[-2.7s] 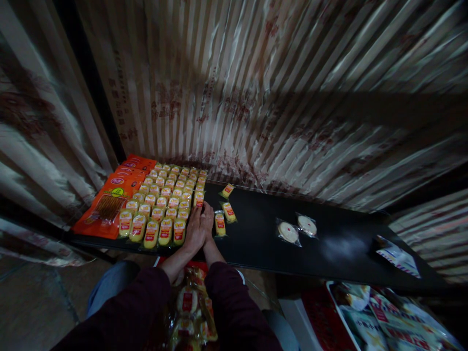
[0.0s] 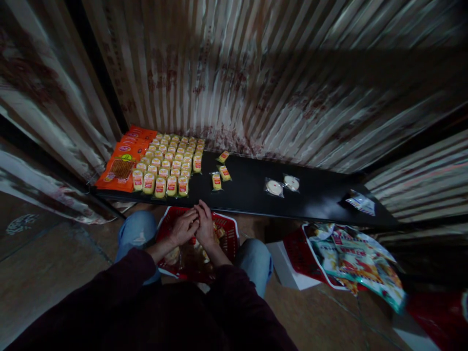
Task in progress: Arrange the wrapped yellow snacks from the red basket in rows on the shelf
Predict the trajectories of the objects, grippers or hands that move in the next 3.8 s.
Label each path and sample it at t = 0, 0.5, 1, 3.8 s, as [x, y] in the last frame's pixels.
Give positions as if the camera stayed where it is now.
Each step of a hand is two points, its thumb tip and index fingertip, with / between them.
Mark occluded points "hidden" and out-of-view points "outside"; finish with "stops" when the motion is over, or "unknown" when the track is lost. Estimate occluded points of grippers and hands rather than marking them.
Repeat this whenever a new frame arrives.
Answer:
left hand: [197, 221]/[204, 218] [192, 238]/[194, 229] [191, 234]/[191, 228] [196, 239]/[193, 234]
right hand: [197, 218]/[193, 206] [202, 237]/[202, 224] [200, 240]/[196, 233] [203, 233]/[203, 232]

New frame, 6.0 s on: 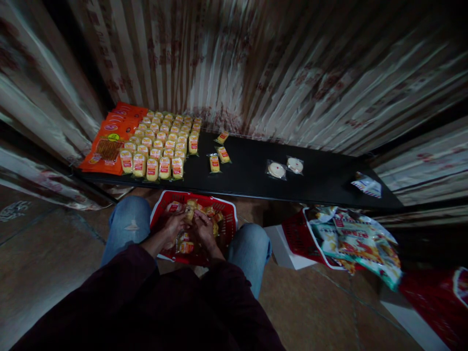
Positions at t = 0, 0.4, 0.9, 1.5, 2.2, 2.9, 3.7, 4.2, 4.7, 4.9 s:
yellow wrapped snack with red label: [191, 210] [190, 210] [189, 210] [189, 211] [195, 211] [196, 214] [198, 213] [198, 216] [200, 213] [202, 211]
left hand: [190, 214]/[191, 214] [188, 215]/[190, 215] [189, 218]/[188, 216] [189, 216]/[189, 215] [192, 215]/[189, 212] [193, 217]/[191, 217] [194, 223]/[194, 217] [194, 223]/[192, 221] [196, 220]/[192, 221] [197, 217]/[193, 220]

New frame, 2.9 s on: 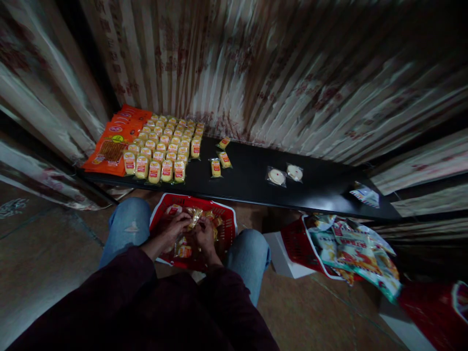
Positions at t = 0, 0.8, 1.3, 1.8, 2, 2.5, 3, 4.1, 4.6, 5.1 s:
yellow wrapped snack with red label: [195, 218] [197, 217] [197, 220] [200, 218] [202, 215] [203, 195] [202, 173] [201, 156] [197, 153] [195, 152]
left hand: [193, 221]/[191, 221] [193, 227]/[193, 220] [194, 227]/[192, 225] [196, 224]/[192, 225] [197, 221]/[193, 224] [193, 208]/[196, 207] [195, 192]/[199, 183] [201, 172]/[202, 165] [201, 168]/[202, 160] [203, 166]/[203, 157]

